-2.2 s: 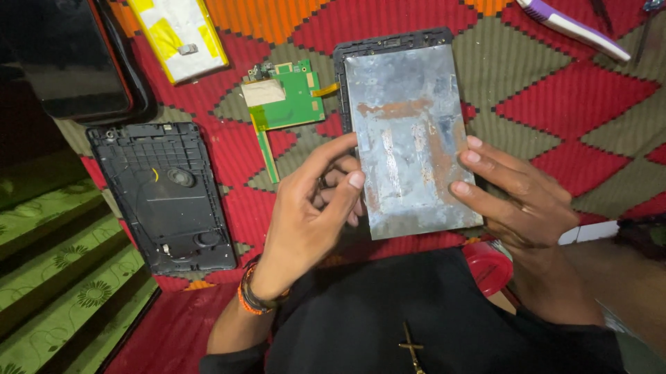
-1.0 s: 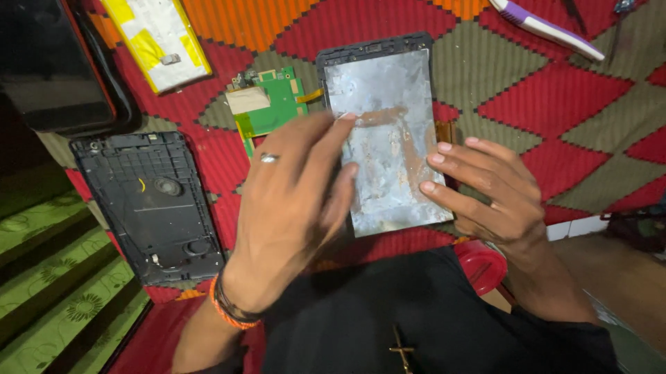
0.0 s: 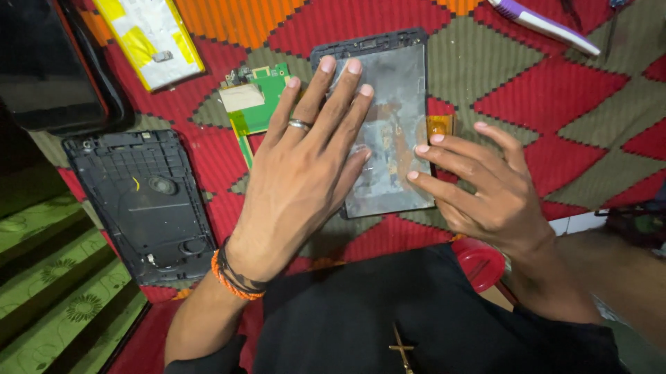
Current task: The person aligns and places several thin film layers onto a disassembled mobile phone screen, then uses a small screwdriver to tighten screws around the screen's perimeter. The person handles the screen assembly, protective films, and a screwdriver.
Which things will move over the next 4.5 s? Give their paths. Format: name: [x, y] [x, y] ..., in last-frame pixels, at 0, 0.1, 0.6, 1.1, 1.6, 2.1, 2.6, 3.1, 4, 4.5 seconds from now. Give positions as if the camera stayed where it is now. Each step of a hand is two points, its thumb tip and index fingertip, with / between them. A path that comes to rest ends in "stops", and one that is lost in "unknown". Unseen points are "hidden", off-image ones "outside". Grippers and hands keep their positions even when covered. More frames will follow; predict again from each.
silver metal-backed display panel: [379, 131] [381, 127] [380, 116] [382, 116] [383, 117] [377, 119] [375, 120] stops
left hand: [367, 153]/[366, 85] [366, 152]/[366, 85] [367, 195]/[365, 83] [363, 213]/[374, 91] [364, 210]/[375, 94] [383, 214]/[405, 110] [401, 210]/[435, 152] [408, 202]/[432, 139] [398, 196]/[426, 142] [404, 201]/[425, 138]
right hand: [429, 184]/[416, 181] [430, 189]/[414, 181] [422, 206]/[418, 183] [419, 209]/[418, 184] [419, 200]/[414, 184] [442, 200]/[449, 194] [431, 204]/[435, 200] [428, 206]/[431, 201] [424, 216]/[426, 206] [425, 213]/[426, 207]

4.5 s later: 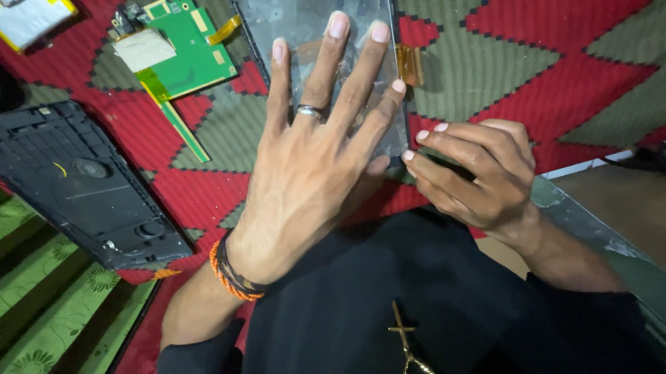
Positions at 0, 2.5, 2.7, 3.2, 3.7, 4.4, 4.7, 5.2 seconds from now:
silver metal-backed display panel: [331, 60] [328, 63] [330, 65] [341, 79] [357, 104] [361, 113] [363, 108] [366, 98]
blue-handled screwdriver: hidden hidden hidden [510, 127] [495, 142] [499, 157] [495, 133] [496, 130]
left hand: [380, 162]/[397, 79] [376, 154]/[390, 104] [369, 154]/[387, 104] [367, 154]/[388, 102] [367, 162]/[390, 113] [367, 162]/[391, 117] [367, 160]/[392, 116] [362, 163]/[386, 138]
right hand: [410, 170]/[410, 164] [633, 165]/outside [573, 171]/[601, 135] [465, 130]/[500, 110] [444, 138]/[491, 129] [443, 151]/[485, 142] [444, 141]/[478, 123] [444, 129]/[490, 117]

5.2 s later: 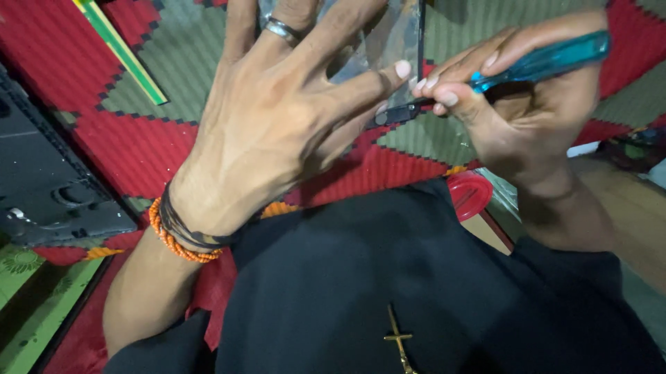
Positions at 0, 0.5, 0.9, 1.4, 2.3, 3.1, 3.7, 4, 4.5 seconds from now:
silver metal-backed display panel: [354, 26] outside outside outside outside outside stops
blue-handled screwdriver: [505, 75] [532, 62] [511, 73] [502, 66] [482, 85] [494, 63] [495, 65] [499, 59] [497, 57]
left hand: [344, 114]/[376, 80] [354, 100]/[385, 35] [363, 101]/[392, 33] [367, 102]/[394, 30] [368, 103]/[401, 12] [367, 103]/[393, 10] [367, 106]/outside stops
right hand: [443, 77]/[502, 56] [460, 63]/[521, 41] [474, 51]/[522, 38] [465, 54]/[511, 34] [448, 82]/[474, 74] [470, 58]/[495, 47] [473, 64]/[498, 47] [472, 63]/[504, 35] [467, 61]/[487, 38]

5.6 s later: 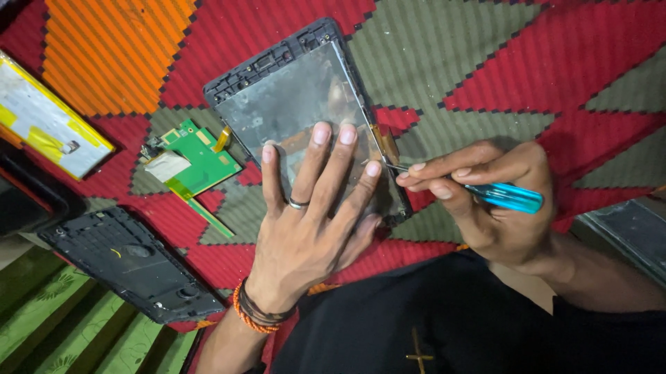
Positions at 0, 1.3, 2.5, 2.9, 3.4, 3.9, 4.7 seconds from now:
right hand: [444, 183]/[468, 163] [448, 173]/[480, 156] [449, 174]/[481, 159] [447, 176]/[478, 160] [450, 173]/[481, 158] [448, 173]/[479, 157] [443, 175]/[473, 156]

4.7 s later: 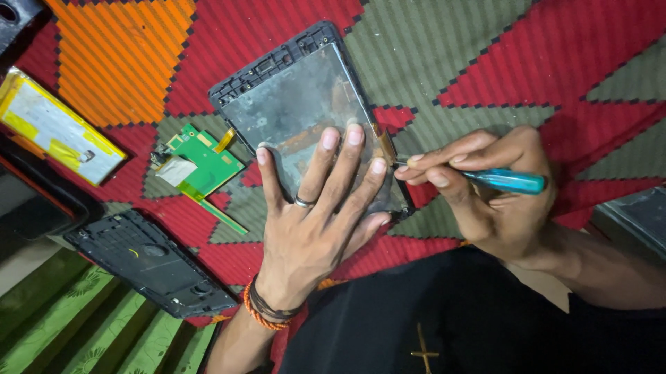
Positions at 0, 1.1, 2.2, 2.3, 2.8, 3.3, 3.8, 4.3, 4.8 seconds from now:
silver metal-backed display panel: [311, 146] [307, 161] [302, 159] [299, 159] [287, 148] [289, 141] [283, 142] [305, 151] [274, 149]
black screen frame: [309, 140] [309, 140] [321, 153] [320, 154] [309, 147] [313, 144] [309, 150] [325, 157] [291, 148]
blue-handled screwdriver: [468, 175] [403, 81] [407, 72] [405, 71] [388, 69] [400, 65] [400, 64] [402, 57] [408, 52]
left hand: [386, 214]/[381, 158] [368, 193]/[320, 117] [349, 162]/[300, 89] [340, 153]/[283, 81] [333, 127]/[273, 55] [324, 116]/[278, 50] [315, 108]/[277, 49] [337, 123]/[310, 62] [324, 119]/[258, 58]
right hand: [441, 171]/[470, 152] [357, 75]/[340, 49] [368, 86]/[356, 58] [364, 84]/[352, 50] [351, 72]/[333, 27] [363, 72]/[347, 30] [362, 76]/[350, 42] [354, 74]/[346, 38] [358, 65]/[370, 0]

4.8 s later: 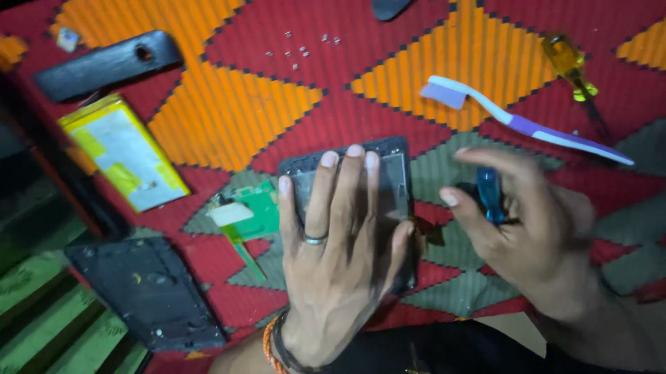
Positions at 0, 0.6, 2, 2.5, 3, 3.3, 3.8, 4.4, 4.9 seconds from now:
silver metal-backed display panel: [352, 229] [394, 235] [346, 218] [342, 219] [353, 220] [351, 223] [347, 218] [350, 222] [356, 213]
blue-handled screwdriver: [491, 199] [516, 197] [468, 186] [544, 174] [505, 158] [479, 148] [474, 138] [480, 159] [504, 132]
left hand: [403, 219]/[375, 162] [307, 230]/[299, 183] [396, 216]/[369, 160] [395, 224]/[371, 165] [403, 253]/[379, 168] [384, 277]/[385, 184] [384, 284]/[387, 187] [382, 275]/[393, 190] [394, 280]/[388, 202]
right hand: [445, 189]/[472, 154] [508, 216]/[529, 186] [462, 213]/[498, 172] [528, 164]/[569, 145] [514, 155]/[528, 128] [472, 148]/[476, 123] [467, 146]/[464, 121] [516, 116]/[500, 106] [543, 136]/[517, 134]

